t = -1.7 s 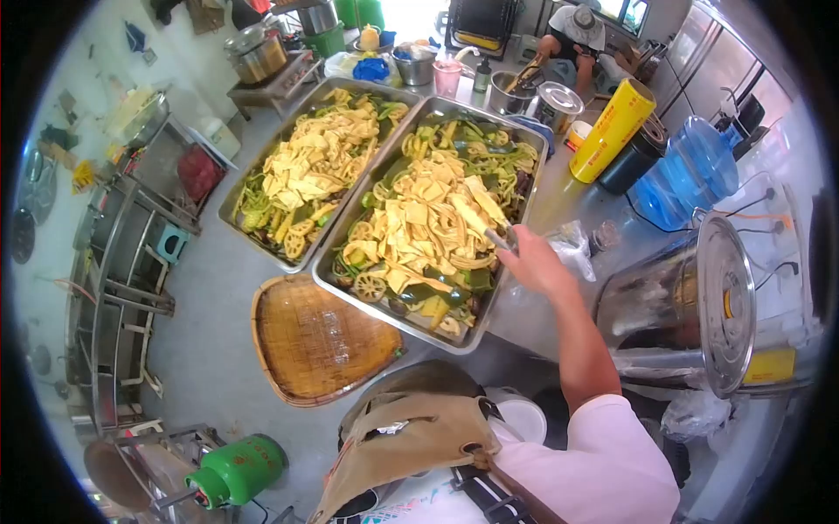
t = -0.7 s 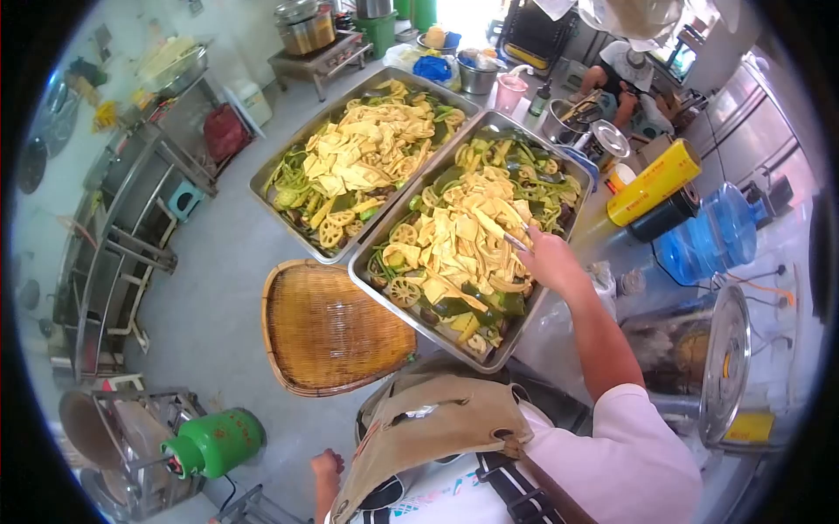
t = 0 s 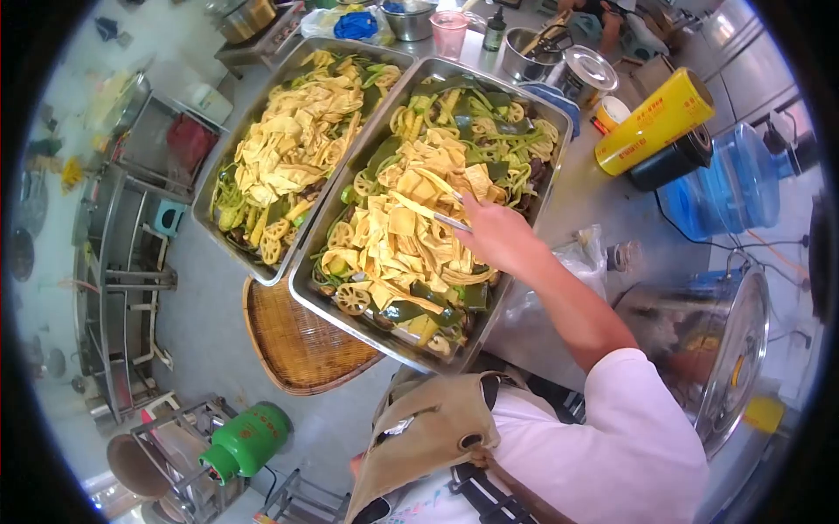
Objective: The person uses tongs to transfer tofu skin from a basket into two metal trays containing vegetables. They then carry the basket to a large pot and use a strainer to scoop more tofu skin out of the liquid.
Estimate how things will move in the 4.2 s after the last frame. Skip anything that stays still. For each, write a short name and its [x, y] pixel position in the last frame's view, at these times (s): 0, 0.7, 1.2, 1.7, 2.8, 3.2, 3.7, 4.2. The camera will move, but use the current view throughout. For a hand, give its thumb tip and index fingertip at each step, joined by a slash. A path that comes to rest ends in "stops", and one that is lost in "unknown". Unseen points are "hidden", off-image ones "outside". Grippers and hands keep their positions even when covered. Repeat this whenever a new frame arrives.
metal tongs with yellow tips: [440, 207] [417, 195] [384, 121] [456, 207] [504, 197] [440, 157] [438, 213] [398, 315]
left hand: [369, 451]/[365, 453] [365, 445]/[361, 448] [342, 431]/[347, 435] [359, 440]/[355, 439] [347, 416]/[353, 421] [347, 430]/[353, 438] [364, 438]/[367, 446] [347, 427]/[352, 429]
right hand: [462, 233]/[475, 210] [437, 213]/[439, 196] [404, 149]/[417, 135] [486, 224]/[486, 219] [532, 216]/[534, 203] [467, 171]/[473, 169] [472, 225]/[475, 197] [443, 325]/[432, 292]

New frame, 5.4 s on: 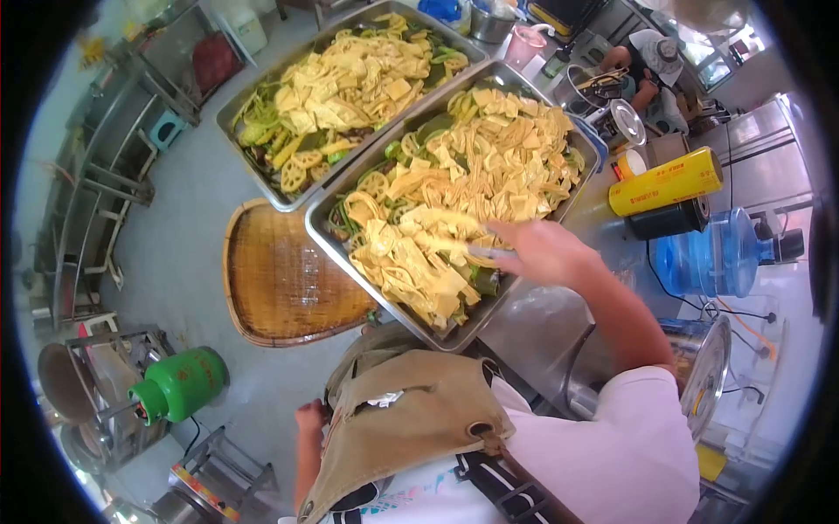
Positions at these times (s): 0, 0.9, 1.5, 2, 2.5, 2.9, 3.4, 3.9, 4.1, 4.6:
metal tongs with yellow tips: [463, 240] [531, 230] [510, 224] [428, 205] [503, 155] [520, 138] [532, 144] [581, 136] [582, 142] [571, 129]
left hand: [319, 401]/[320, 406] [317, 405]/[314, 407] [308, 390]/[308, 398] [307, 396]/[308, 405] [311, 396]/[308, 406] [313, 391]/[311, 403] [314, 401]/[310, 412] [309, 392]/[302, 401] [313, 395]/[304, 398] [309, 399]/[308, 405]
right hand: [506, 257]/[494, 231] [557, 256]/[559, 246] [529, 256]/[534, 238] [463, 225]/[463, 207] [515, 180]/[516, 177] [525, 164]/[530, 157] [545, 167]/[551, 164] [597, 163]/[594, 162] [600, 166]/[597, 166] [587, 152]/[584, 153]

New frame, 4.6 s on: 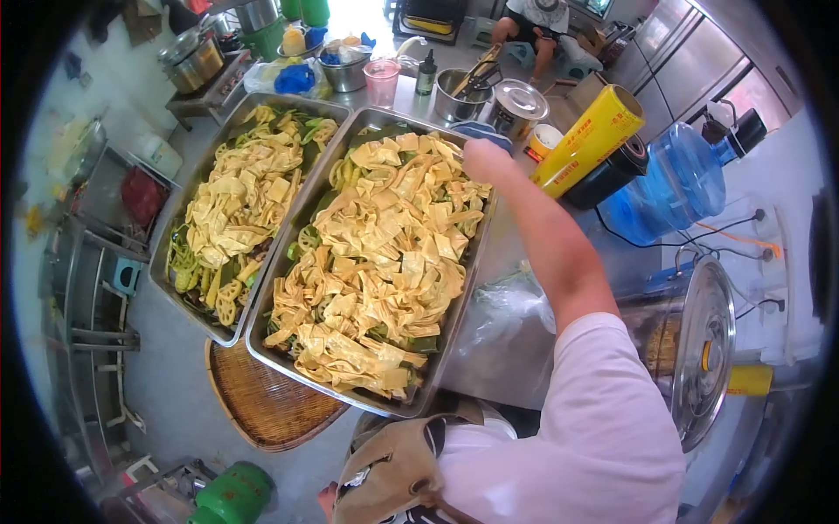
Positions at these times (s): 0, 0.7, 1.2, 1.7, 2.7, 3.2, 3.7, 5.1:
metal tongs with yellow tips: [450, 149] [372, 146] [306, 194] [210, 254] [281, 137] [242, 220] [216, 301] [206, 213]
left hand: [333, 484]/[335, 488] [338, 488]/[342, 494] [341, 487]/[346, 491] [303, 485]/[310, 487] [290, 470]/[298, 475] [276, 453]/[283, 457] [284, 460]/[290, 463] [291, 472]/[297, 475]
right hand: [475, 165]/[474, 166] [405, 158]/[405, 159] [330, 203]/[336, 179] [222, 257]/[230, 236] [296, 135]/[301, 136] [259, 219]/[264, 206] [236, 303]/[235, 286] [229, 215]/[228, 199]

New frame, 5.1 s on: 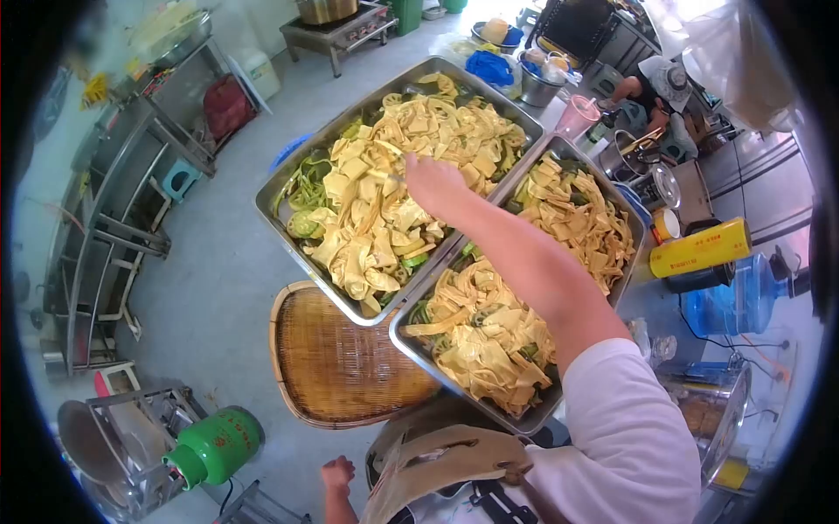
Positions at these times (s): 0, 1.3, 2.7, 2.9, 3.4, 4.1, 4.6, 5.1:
metal tongs with yellow tips: [391, 165] [454, 102] [455, 204] [452, 212] [542, 182] [628, 250] [588, 271] [625, 265]
left hand: [343, 457]/[347, 462] [354, 470]/[353, 469] [336, 445]/[340, 449] [336, 445]/[339, 450] [334, 436]/[337, 441] [331, 435]/[332, 440] [332, 440]/[333, 446] [336, 436]/[338, 440]
right hand: [425, 182]/[425, 163] [467, 110]/[472, 112] [476, 220]/[482, 208] [481, 231]/[484, 219] [566, 216]/[561, 187] [637, 283]/[638, 271] [606, 297]/[607, 284] [633, 296]/[634, 276]

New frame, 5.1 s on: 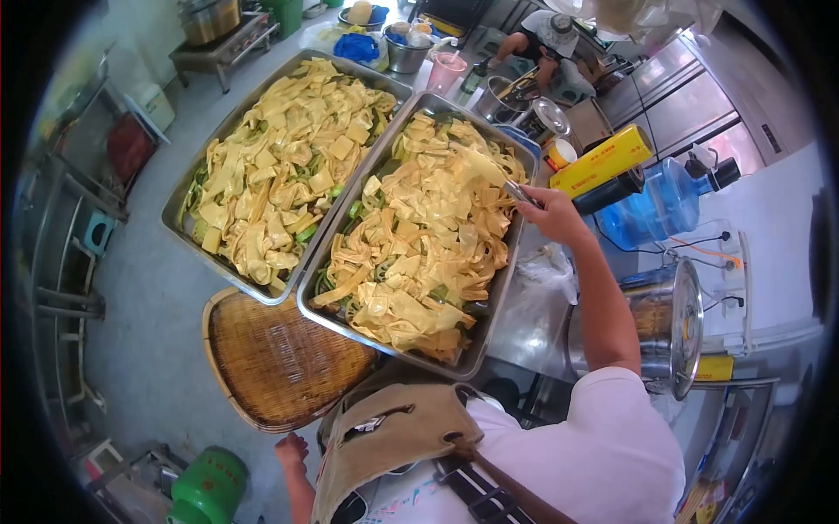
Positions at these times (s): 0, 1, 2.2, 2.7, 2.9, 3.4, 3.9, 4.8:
metal tongs with yellow tips: [505, 183] [497, 209] [469, 182] [484, 173] [467, 146] [327, 196] [227, 196] [234, 185]
left hand: [296, 434]/[299, 438] [293, 430]/[295, 437] [300, 444]/[303, 449] [284, 423]/[288, 430] [294, 430]/[297, 437] [290, 439]/[296, 443] [304, 456]/[311, 459] [305, 454]/[310, 457]
right hand: [521, 209]/[519, 192] [509, 232]/[508, 214] [485, 200]/[486, 182] [500, 198]/[500, 184] [489, 180]/[486, 159] [352, 202]/[357, 188] [256, 194]/[256, 185] [270, 179]/[263, 169]

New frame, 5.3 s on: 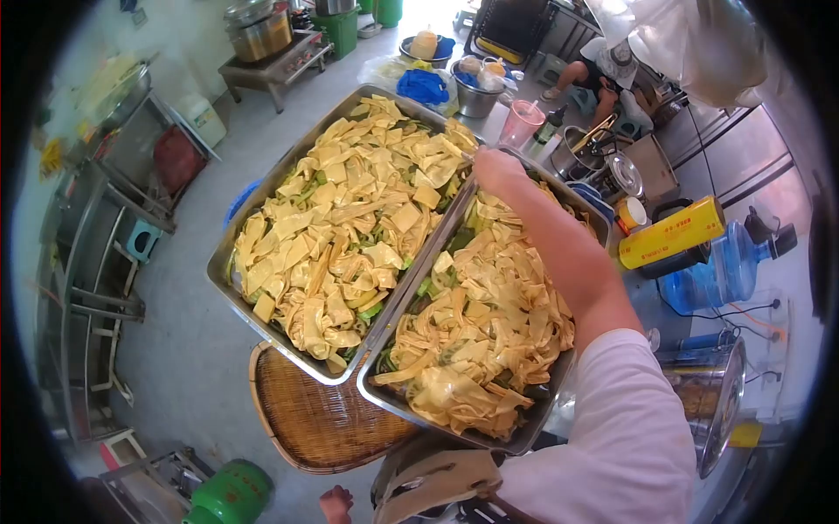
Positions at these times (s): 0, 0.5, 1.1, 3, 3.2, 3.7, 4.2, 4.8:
metal tongs with yellow tips: [460, 155] [466, 155] [394, 203] [393, 127] [383, 160] [401, 250] [354, 279] [323, 339]
right hand: [480, 165]/[483, 162] [477, 179]/[487, 169] [423, 214]/[425, 200] [413, 141]/[416, 142] [414, 171]/[414, 162] [433, 267]/[436, 253] [379, 287]/[381, 266] [360, 345]/[347, 319]

